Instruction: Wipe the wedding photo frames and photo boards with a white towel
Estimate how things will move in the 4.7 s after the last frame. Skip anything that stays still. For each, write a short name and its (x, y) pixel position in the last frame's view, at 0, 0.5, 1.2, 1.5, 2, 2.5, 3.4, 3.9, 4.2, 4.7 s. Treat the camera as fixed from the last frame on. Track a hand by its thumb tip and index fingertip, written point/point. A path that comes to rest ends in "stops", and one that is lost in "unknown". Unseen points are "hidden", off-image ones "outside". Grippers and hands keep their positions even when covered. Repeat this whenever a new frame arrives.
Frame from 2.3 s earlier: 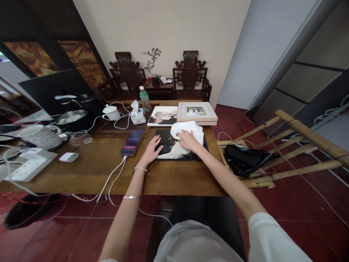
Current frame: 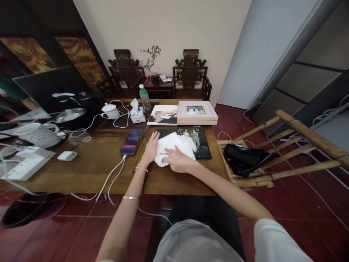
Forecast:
white towel: (174, 148) (180, 132) (205, 135) (206, 149) (202, 135) (205, 148) (201, 134) (203, 148) (197, 129) (202, 153)
left hand: (157, 140)/(160, 133) (164, 144)/(165, 138) stops
right hand: (172, 161)/(164, 164) (176, 137)/(170, 135) (208, 144)/(200, 143) (209, 164)/(200, 163) (203, 146)/(195, 143) (206, 162)/(195, 160) (201, 141)/(195, 141) (205, 159)/(197, 159) (200, 133)/(193, 133) (204, 166)/(195, 166)

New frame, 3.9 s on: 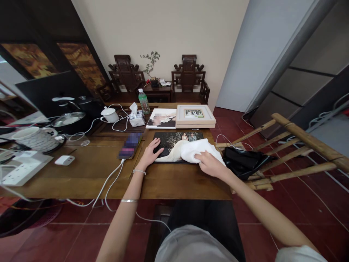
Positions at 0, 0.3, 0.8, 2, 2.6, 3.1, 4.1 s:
white towel: (201, 151) (195, 132) (201, 157) (193, 153) (184, 136) (181, 149) (182, 143)
right hand: (203, 162)/(195, 162) (198, 137)/(191, 137) (202, 169)/(193, 169) (194, 165)/(186, 164) (181, 142)/(175, 141) (178, 159)/(170, 158) (181, 152)/(173, 151)

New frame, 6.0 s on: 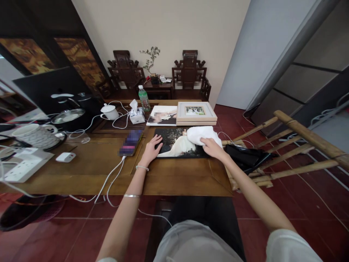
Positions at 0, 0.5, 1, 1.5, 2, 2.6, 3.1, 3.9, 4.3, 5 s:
white towel: (204, 136) (200, 143) (197, 132) (199, 154) (192, 131) (191, 148) (186, 131) (182, 135) stops
right hand: (206, 146)/(199, 146) (200, 153)/(193, 152) (197, 140)/(191, 140) (199, 165)/(191, 165) (191, 138)/(185, 137) (190, 159)/(182, 157) (183, 137)/(177, 136) (178, 142)/(172, 140) (176, 141)/(170, 139) (175, 144)/(169, 142)

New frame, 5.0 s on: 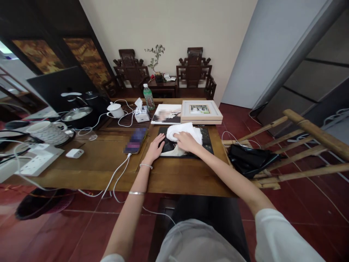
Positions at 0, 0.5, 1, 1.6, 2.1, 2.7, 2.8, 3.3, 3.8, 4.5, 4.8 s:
white towel: (184, 133) (174, 142) (189, 135) (185, 130) (211, 142) (206, 136) (205, 132) (209, 148) (207, 143) (208, 148) (207, 155)
left hand: (165, 141)/(167, 136) (155, 136)/(159, 128) (167, 142)/(169, 137) stops
right hand: (179, 143)/(174, 141) (169, 153)/(165, 155) (186, 140)/(181, 140) (182, 133)/(177, 132) (212, 153)/(205, 154) (206, 143)/(201, 143) (205, 139)/(200, 139) (209, 161)/(202, 161) (207, 153)/(201, 153) (207, 160)/(200, 160) (208, 168)/(200, 168)

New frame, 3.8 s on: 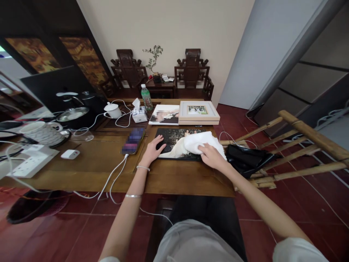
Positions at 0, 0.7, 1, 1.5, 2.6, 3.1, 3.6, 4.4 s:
white towel: (204, 143) (205, 148) (205, 156) (200, 129) (192, 129) (191, 155) (187, 132) (184, 153)
right hand: (204, 153)/(198, 154) (204, 160)/(197, 160) (205, 168)/(197, 168) (199, 132)/(195, 133) (188, 134)/(184, 134) (188, 168)/(180, 166) (182, 135)/(177, 134) (179, 163)/(173, 162)

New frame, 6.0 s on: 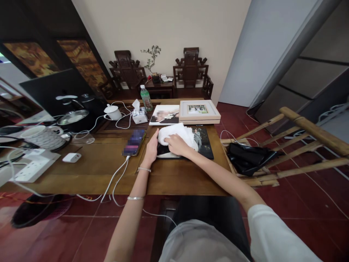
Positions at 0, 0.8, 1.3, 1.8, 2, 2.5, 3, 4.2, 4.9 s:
white towel: (178, 136) (187, 134) (181, 131) (207, 139) (208, 153) (201, 135) (203, 136) (193, 140) (198, 134)
left hand: (157, 139)/(160, 130) (165, 143)/(167, 138) stops
right hand: (170, 144)/(166, 144) (181, 136)/(177, 136) (177, 132)/(172, 132) (206, 148)/(200, 147) (208, 169)/(199, 167) (200, 141)/(194, 142) (201, 143)/(196, 144) (189, 149)/(182, 148) (194, 138)/(189, 139)

